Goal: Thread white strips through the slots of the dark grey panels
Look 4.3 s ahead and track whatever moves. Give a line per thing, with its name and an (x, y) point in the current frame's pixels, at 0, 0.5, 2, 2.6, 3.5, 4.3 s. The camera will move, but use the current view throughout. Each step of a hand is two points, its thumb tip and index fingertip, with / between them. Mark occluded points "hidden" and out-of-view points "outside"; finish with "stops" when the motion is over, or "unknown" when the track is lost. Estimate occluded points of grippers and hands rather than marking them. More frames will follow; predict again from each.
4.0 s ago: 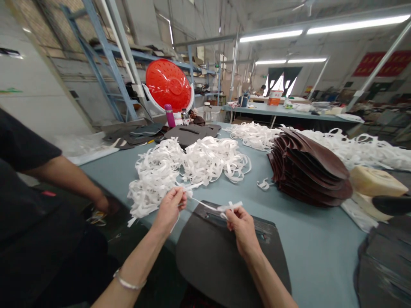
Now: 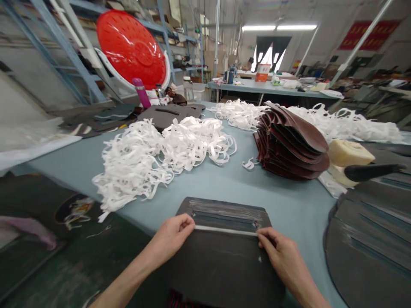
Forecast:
white strip: (225, 231) (223, 223) (225, 223) (214, 218) (210, 209) (213, 214)
left hand: (195, 223)/(193, 231) (188, 218)/(189, 223) (190, 236)/(209, 221) (195, 230)/(213, 217) (190, 206)/(190, 199) (192, 210)/(201, 201)
right hand: (257, 235)/(256, 240) (255, 228)/(256, 234) (262, 229)/(260, 235) (234, 234)/(223, 225) (229, 219)/(230, 224) (216, 218)/(209, 214)

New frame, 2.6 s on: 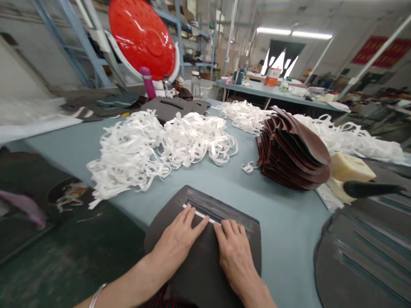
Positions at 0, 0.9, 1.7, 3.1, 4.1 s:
white strip: (207, 218) (205, 209) (208, 215) (209, 213) (227, 233)
left hand: (186, 228)/(206, 217) (184, 204)/(185, 197) (186, 207)/(195, 200) (229, 252)/(235, 236) (220, 239)/(223, 239)
right hand: (225, 237)/(215, 227) (222, 222)/(222, 226) (209, 219)/(202, 214) (235, 250)/(229, 239) (237, 222)/(236, 226)

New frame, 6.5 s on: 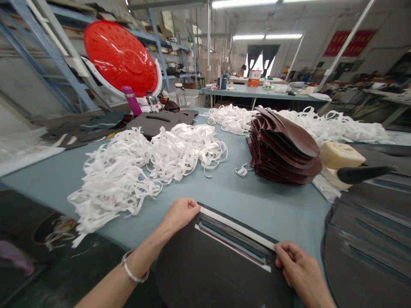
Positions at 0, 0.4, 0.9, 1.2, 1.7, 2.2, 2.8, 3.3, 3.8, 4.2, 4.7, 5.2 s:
dark grey slotted panel with brown reverse: (218, 267) (218, 267) (218, 267) (218, 267) (218, 267) (218, 267) (215, 266) (207, 259) (214, 271) (207, 257) (206, 233) hidden
white strip: (236, 227) (233, 226) (231, 225) (220, 217) (245, 232) (244, 238) (230, 229) (242, 241) (224, 226) (223, 223) (196, 257) (196, 257)
left hand: (199, 207)/(197, 212) (201, 207)/(197, 207) (207, 232)/(212, 217) (206, 224)/(212, 212) (197, 217)/(202, 206) (197, 212)/(206, 203) (189, 209)/(197, 203) (189, 209)/(198, 202) (192, 212)/(203, 203) (187, 213)/(194, 200) (201, 228)/(200, 218) (163, 199)/(166, 184)
right hand: (275, 245)/(276, 257) (278, 246)/(278, 255) (276, 248)/(268, 241) (241, 232)/(240, 232) (213, 206)/(210, 207) (214, 216)/(208, 215) (267, 251)/(261, 253) (202, 204)/(199, 205) (252, 252)/(241, 239) (253, 242)/(251, 239) unknown

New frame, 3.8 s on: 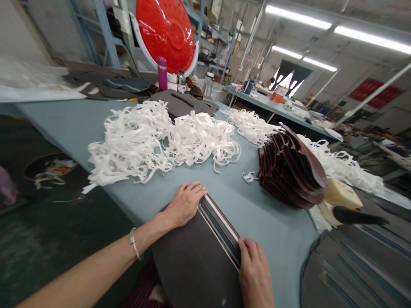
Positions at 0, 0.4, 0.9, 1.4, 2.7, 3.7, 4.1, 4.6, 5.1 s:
dark grey slotted panel with brown reverse: (202, 257) (199, 243) (207, 221) hidden (208, 213) stops
white strip: (223, 221) (223, 218) (196, 236) stops
white strip: hidden hidden hidden hidden (209, 228) (196, 229) stops
left hand: (198, 199)/(210, 194) (195, 198)/(203, 189) (204, 215)/(206, 206) (178, 177)/(184, 166) (203, 216)/(202, 220) (163, 203)/(165, 207) (165, 203)/(164, 207) (167, 212)/(172, 208) (171, 235)/(183, 217)

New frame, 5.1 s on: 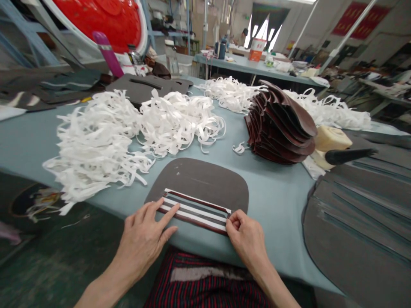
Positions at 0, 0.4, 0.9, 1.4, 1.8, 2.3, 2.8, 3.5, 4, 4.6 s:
white strip: (195, 211) (196, 211) (192, 205) (191, 206) (190, 206) (183, 205) (210, 219) (211, 217) (209, 221) (189, 205)
left hand: (172, 224)/(179, 206) (183, 225)/(186, 204) (177, 204)/(178, 192) (174, 204)/(175, 193) (174, 204)/(175, 193) (174, 205)/(174, 193) (174, 204)/(173, 189) (174, 203)/(180, 193) stops
right hand: (232, 221)/(231, 226) (225, 218)/(219, 215) (219, 205)/(217, 210) (220, 203)/(219, 208) (218, 203)/(218, 209) (205, 201)/(207, 205) (187, 192)/(178, 190) (186, 203)/(181, 200) (187, 201)/(180, 201) (213, 220)/(206, 212)

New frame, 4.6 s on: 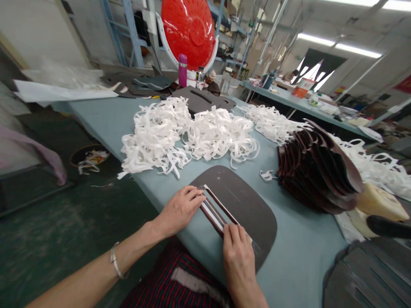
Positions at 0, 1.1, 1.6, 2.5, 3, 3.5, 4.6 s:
dark grey slotted panel with brown reverse: (232, 210) (232, 210) (232, 210) (232, 210) (307, 202) (358, 142) (342, 158)
dark grey slotted panel: (369, 278) (369, 278) (369, 278) (369, 278) (369, 278) hidden (247, 262)
white strip: (216, 213) (230, 223) (233, 237) (233, 237) hidden hidden hidden
left hand: (200, 204)/(208, 199) (203, 206)/(209, 202) (216, 229)/(225, 213) (209, 247)/(220, 231) (313, 204)/(300, 202) (393, 126)/(360, 117) (248, 222)/(245, 218)
right hand: (230, 236)/(224, 226) (252, 262)/(244, 249) (252, 260)/(242, 245) unknown

